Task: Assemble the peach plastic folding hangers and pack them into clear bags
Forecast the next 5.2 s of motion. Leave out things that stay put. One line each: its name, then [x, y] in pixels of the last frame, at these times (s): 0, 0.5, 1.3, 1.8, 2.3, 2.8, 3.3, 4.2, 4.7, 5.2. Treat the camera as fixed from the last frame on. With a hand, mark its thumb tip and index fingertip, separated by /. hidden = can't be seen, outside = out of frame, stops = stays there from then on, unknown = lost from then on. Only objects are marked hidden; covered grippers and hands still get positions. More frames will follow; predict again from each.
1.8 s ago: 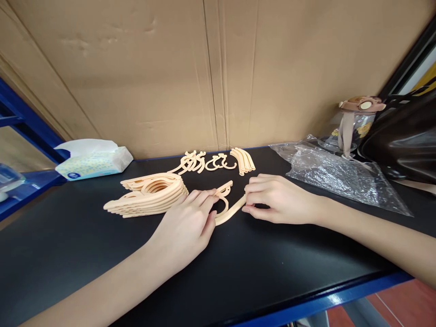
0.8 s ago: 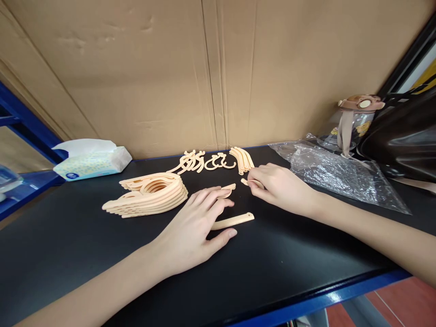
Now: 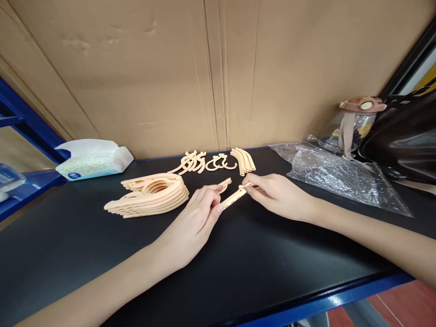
peach folding hanger: [225, 200] [222, 203] [224, 203] [225, 202] [226, 203] [227, 204] [229, 209] [226, 214] [227, 222] [229, 230]
peach notched hanger end piece: [246, 186] [248, 189] [246, 190] [249, 191] [250, 193] [251, 196] [255, 204] [252, 190] [247, 205] [243, 218]
left hand: [222, 205]/[218, 216] [225, 210]/[217, 218] [225, 212]/[225, 219] [225, 211]/[220, 223] [226, 214]/[229, 216] [226, 216]/[235, 212] [228, 218]/[232, 222] [227, 220]/[232, 202] [232, 230]/[226, 194] [236, 237]/[226, 192]
right hand: [248, 189]/[249, 194] [240, 199]/[245, 200] [238, 200]/[240, 201] [238, 200]/[251, 205] [240, 201]/[257, 204] [242, 202]/[255, 206] [244, 212]/[257, 208] [261, 197]/[259, 209] [258, 209]/[262, 225] [262, 219]/[261, 236]

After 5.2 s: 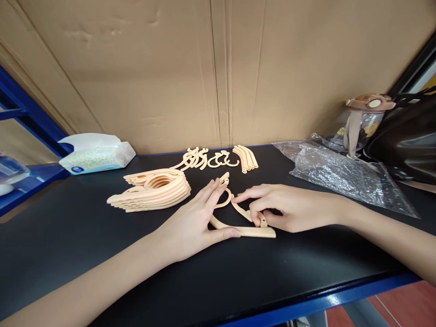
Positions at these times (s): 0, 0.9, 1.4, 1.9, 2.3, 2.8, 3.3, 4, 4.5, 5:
peach folding hanger: [232, 225] [226, 217] [234, 209] [235, 216] [243, 217] [242, 217] [233, 194] [232, 208] [156, 153] [152, 166]
peach notched hanger end piece: [246, 213] [255, 223] [252, 207] [245, 200] [246, 199] [232, 204] [220, 185] hidden hidden hidden
left hand: [239, 232]/[229, 187] [239, 236]/[232, 181] [237, 227]/[235, 188] [213, 203]/[235, 194] [220, 212]/[240, 196] [238, 237]/[236, 190] [226, 211]/[228, 176] [230, 226]/[237, 185] [174, 169]/[170, 142] unknown
right hand: [266, 215]/[265, 232] [252, 242]/[249, 242] [248, 217]/[249, 217] [252, 202]/[247, 193] [252, 197]/[240, 185] [245, 211]/[234, 200] [247, 185]/[254, 195] [240, 200]/[239, 211] [244, 182]/[242, 198] [241, 195]/[242, 203]

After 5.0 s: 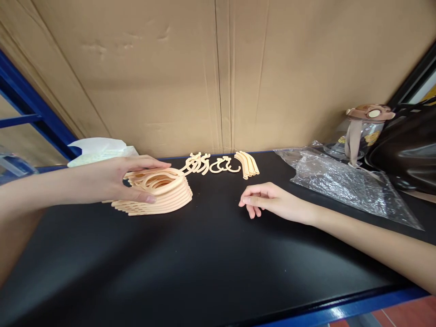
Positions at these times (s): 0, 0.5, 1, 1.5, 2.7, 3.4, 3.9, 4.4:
peach folding hanger: [158, 172] [154, 181] stops
right hand: [242, 202]/[243, 210] [241, 204]/[241, 212] [242, 208]/[242, 215] [243, 208]/[242, 215] [250, 183]/[245, 170] [250, 185]/[248, 171] [251, 184]/[251, 172] [250, 183]/[253, 171]

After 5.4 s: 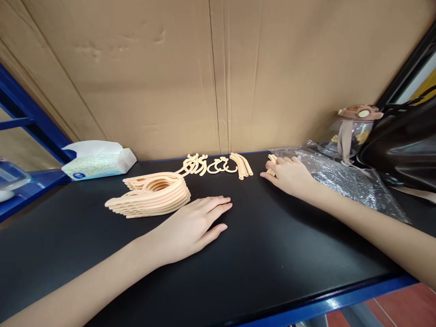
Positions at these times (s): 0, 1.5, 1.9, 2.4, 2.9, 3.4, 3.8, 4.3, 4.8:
peach curved hanger arm: [271, 159] [236, 204] stops
peach curved hanger arm: [275, 157] [238, 197] [239, 197] [238, 197] [232, 197] stops
peach notched hanger end piece: hidden hidden hidden hidden [189, 163] [192, 162] [195, 162] [193, 159] [202, 166]
left hand: [225, 227]/[234, 208] [225, 219]/[235, 202] [224, 216]/[234, 199] [226, 218]/[236, 202] unknown
right hand: [264, 173]/[271, 171] [252, 200]/[254, 200] [251, 200]/[254, 200] [250, 200]/[253, 200] [252, 198]/[255, 198] [253, 196]/[255, 196] stops

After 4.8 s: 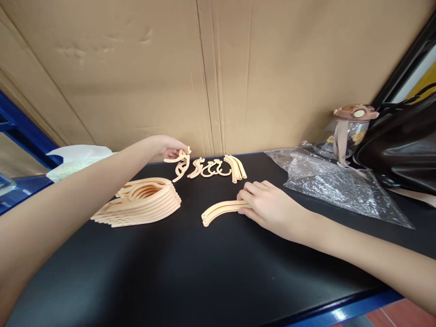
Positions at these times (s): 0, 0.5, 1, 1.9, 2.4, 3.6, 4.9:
peach curved hanger arm: [222, 211] [221, 220] [219, 226] stops
peach curved hanger arm: [221, 204] [218, 217] [216, 223] [209, 231] stops
peach notched hanger end piece: [182, 176] [193, 193] [215, 198] [199, 204] [202, 204] [196, 209] [196, 209]
peach hanger hook: [206, 170] hidden hidden hidden hidden [213, 171] [218, 210]
right hand: [241, 207]/[244, 206] [239, 218]/[243, 216] [237, 226]/[243, 222] [224, 224]/[217, 198] [225, 230]/[216, 201] [233, 225]/[223, 210] [227, 215]/[219, 201]

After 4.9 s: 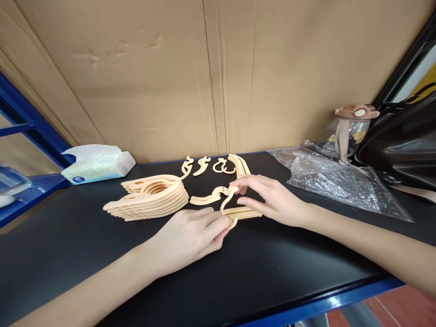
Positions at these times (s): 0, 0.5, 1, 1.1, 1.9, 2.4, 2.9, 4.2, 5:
peach curved hanger arm: [243, 215] [243, 215] [243, 215] [243, 215] [243, 215] [231, 217] [236, 222] [220, 216] [226, 218]
peach hanger hook: [226, 203] [226, 206] [226, 190] [227, 191] [234, 199] [239, 182] stops
left hand: [223, 226]/[221, 233] [225, 232]/[213, 234] [212, 209]/[211, 210] [211, 208]/[212, 208] [210, 210]/[214, 214] [221, 224]/[213, 219] [219, 230]/[207, 231] [227, 211]/[225, 228] [227, 224]/[227, 223]
right hand: [240, 201]/[232, 190] [240, 206]/[246, 207] [240, 214]/[245, 214] [240, 215]/[240, 214] [235, 208]/[242, 208] [241, 188]/[247, 195] [239, 186]/[246, 192] [238, 192]/[243, 193] [239, 196]/[236, 183]

